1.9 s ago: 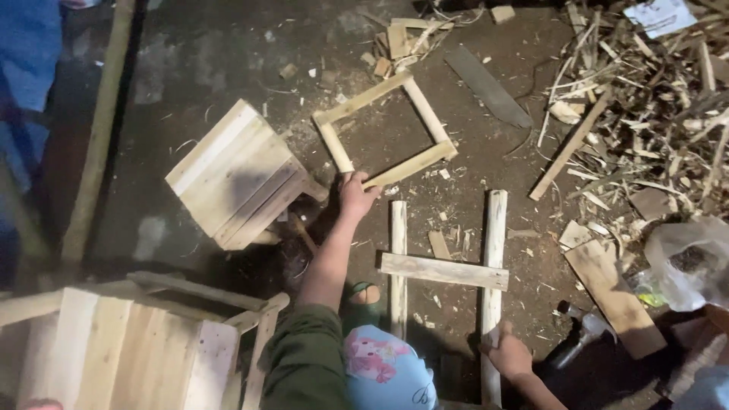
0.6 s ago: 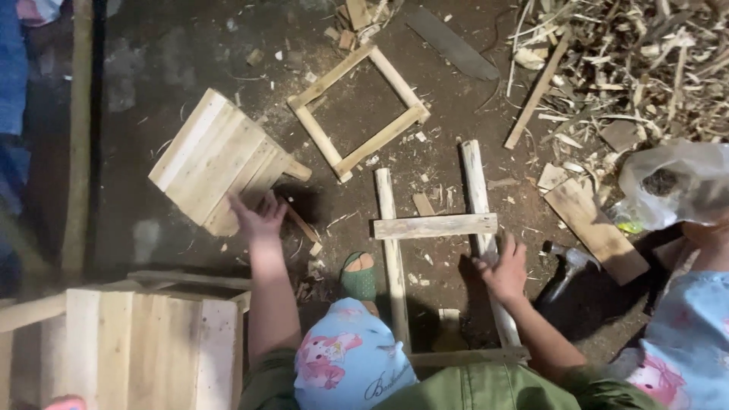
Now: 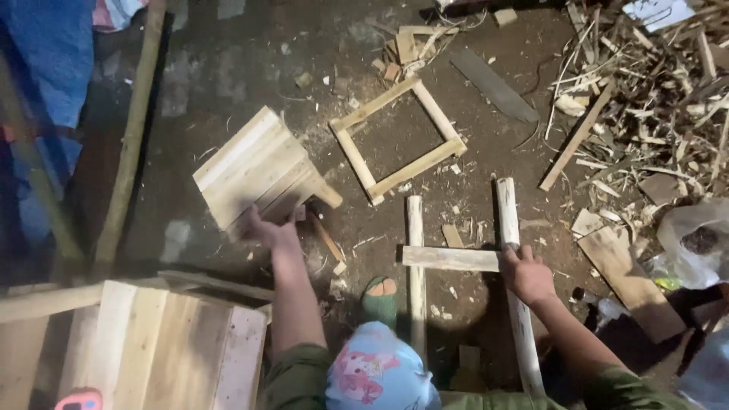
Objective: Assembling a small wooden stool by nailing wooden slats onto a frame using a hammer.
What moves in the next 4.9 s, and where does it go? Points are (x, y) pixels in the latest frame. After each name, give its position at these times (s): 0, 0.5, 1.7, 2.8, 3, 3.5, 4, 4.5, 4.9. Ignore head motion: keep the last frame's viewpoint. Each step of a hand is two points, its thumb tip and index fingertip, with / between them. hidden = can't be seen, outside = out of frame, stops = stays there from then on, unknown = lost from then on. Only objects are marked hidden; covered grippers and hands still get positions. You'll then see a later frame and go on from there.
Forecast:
small slatted wooden stool: (260, 174) (295, 164) (457, 266) (428, 267) stops
flat wooden slat: (458, 260) (553, 195) (550, 230) (415, 278) (422, 290) (431, 282) (417, 286) (413, 275) (418, 275)
claw hammer: (604, 318) (604, 318) (604, 318) (604, 318) (604, 318) (604, 318) (595, 322) (588, 311) (609, 297)
left hand: (243, 200)/(250, 213) (268, 202)/(269, 209) (436, 305)/(426, 297) (493, 364)/(478, 355) (459, 317)/(450, 288) (462, 303)/(459, 274) (472, 305)/(464, 273) (474, 293)/(461, 261) (474, 292)/(463, 261)
right hand: (503, 276)/(505, 250) (552, 259)/(578, 249) (569, 322)/(603, 293) (466, 310)/(477, 275) (462, 315)/(470, 279) (566, 300)/(588, 291) (569, 343)/(590, 342) (574, 326)/(598, 324) (611, 311)/(615, 307)

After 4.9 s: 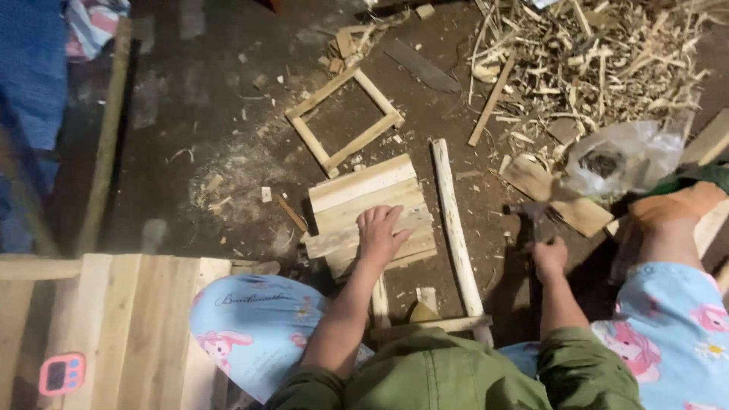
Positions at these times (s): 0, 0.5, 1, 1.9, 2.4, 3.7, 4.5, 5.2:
claw hammer: (535, 237) (505, 219) (469, 231) (459, 230) (459, 226) (464, 234) (447, 249) (460, 230)
left hand: (413, 233)/(402, 209) (414, 230)/(404, 206) (413, 224)/(406, 202) (414, 225)/(407, 204) (414, 221)/(407, 201) (410, 224)/(407, 201) (397, 212)/(400, 212) (409, 225)/(400, 204)
right hand: (537, 247)/(542, 245) (496, 241)/(510, 212) (466, 244)/(469, 219) (464, 242)/(464, 218) (458, 239)/(459, 214) (468, 240)/(457, 223) (449, 253)/(436, 241) (462, 244)/(463, 220)

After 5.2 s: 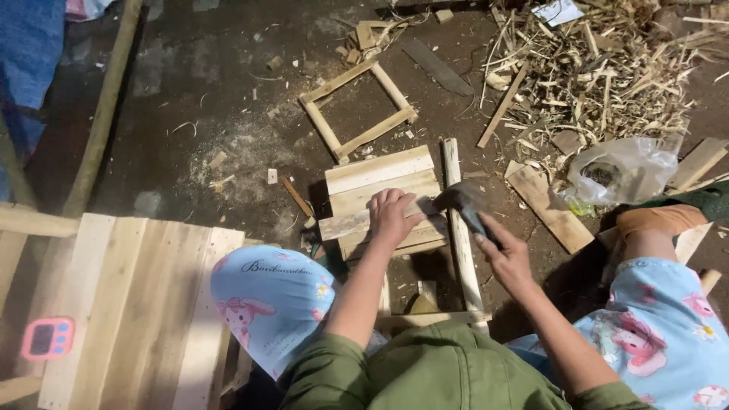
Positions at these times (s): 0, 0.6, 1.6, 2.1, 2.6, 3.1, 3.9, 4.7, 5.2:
claw hammer: (480, 224) (493, 222) (504, 244) (478, 239) (470, 240) (477, 241) (492, 238) (491, 252) (494, 244)
left hand: (421, 219)/(414, 198) (420, 220)/(413, 199) (424, 215)/(413, 200) (422, 220)/(414, 205) (428, 218)/(412, 206) (434, 227)/(428, 213) (429, 236)/(423, 213) (430, 225)/(421, 208) (428, 226)/(421, 221)
right hand: (478, 239)/(481, 217) (488, 236)/(495, 214) (500, 248)/(507, 245) (476, 249)/(485, 234) (468, 252)/(476, 237) (472, 250)/(480, 234) (488, 248)/(498, 232) (486, 267)/(492, 248) (496, 255)/(500, 237)

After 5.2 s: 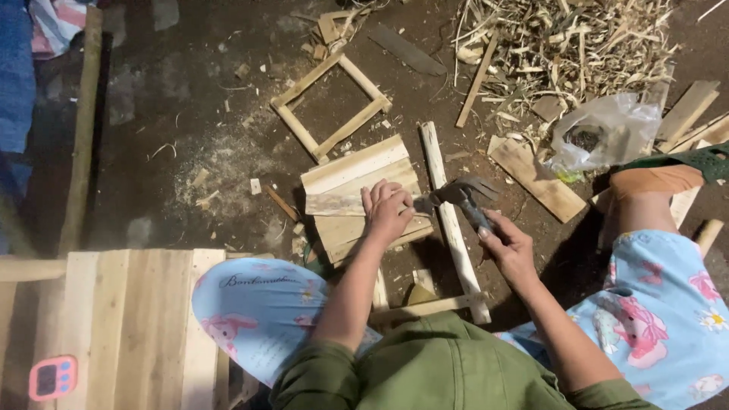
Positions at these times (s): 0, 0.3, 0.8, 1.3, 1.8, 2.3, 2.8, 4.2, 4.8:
flat wooden slat: (369, 205) (368, 205) (368, 206) (368, 203) (369, 202) (371, 203) (386, 213) (387, 202) (387, 202)
claw hammer: (481, 221) (478, 222) (476, 223) (470, 230) (468, 231) (485, 228) outside hidden (655, 221)
left hand: (415, 212)/(408, 207) (420, 214)/(418, 209) (427, 212)/(424, 209) (427, 209)/(422, 207) (425, 208)/(419, 207) (430, 212)/(421, 209) (430, 224)/(421, 191) (298, 239)/(298, 225) (296, 250)/(298, 243)
right hand: (484, 231)/(485, 213) (481, 234)/(484, 215) (477, 233)/(479, 215) (469, 242)/(474, 220) (466, 242)/(469, 221) (479, 238)/(484, 217) outside unknown

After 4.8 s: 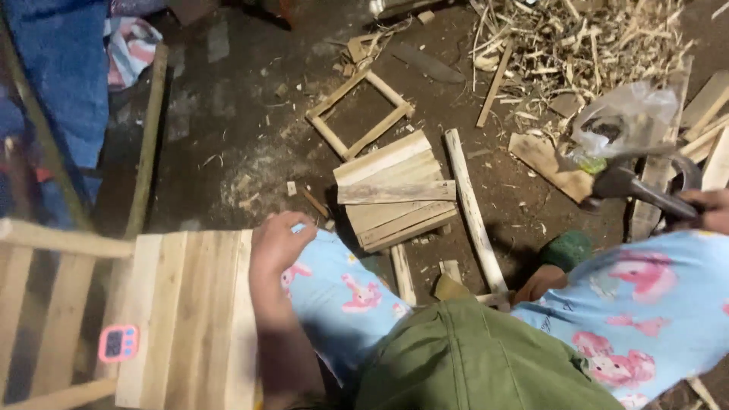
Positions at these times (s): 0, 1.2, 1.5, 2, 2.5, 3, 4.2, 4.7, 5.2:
flat wooden slat: (396, 192) (390, 212) (389, 212) (388, 211) (385, 208) stops
claw hammer: (661, 199) (488, 219) (482, 223) (476, 223) (484, 221) (488, 220) (482, 216) (467, 218) (468, 212)
left hand: (311, 228)/(313, 225) (438, 218)/(436, 215) (437, 218)/(437, 215) (440, 212)/(437, 214) (435, 217)/(428, 205) (433, 218)/(426, 195) (433, 213)/(430, 207) (434, 213)/(423, 197) (432, 212)/(422, 194)
right hand: (672, 232)/(665, 213) (482, 234)/(492, 228) (473, 236)/(486, 232) (470, 236)/(485, 234) (472, 232)/(484, 220) (481, 232)/(492, 229) (479, 225)/(486, 226) (462, 229)/(473, 216) (462, 221)/(472, 210)

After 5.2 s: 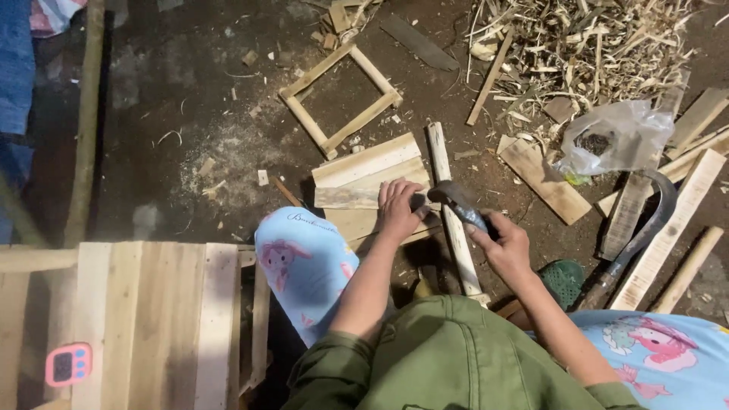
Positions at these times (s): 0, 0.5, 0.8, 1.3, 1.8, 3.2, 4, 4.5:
claw hammer: (474, 218) (475, 219) (469, 217) (470, 217) (472, 215) (505, 225) (485, 227) (486, 223)
right hand: (467, 229)/(478, 216) (471, 229)/(480, 215) (465, 228)/(476, 215) (468, 231)/(479, 213) (470, 228)/(482, 211) (498, 229)/(502, 242) (476, 233)/(486, 234) (477, 236)/(486, 234)

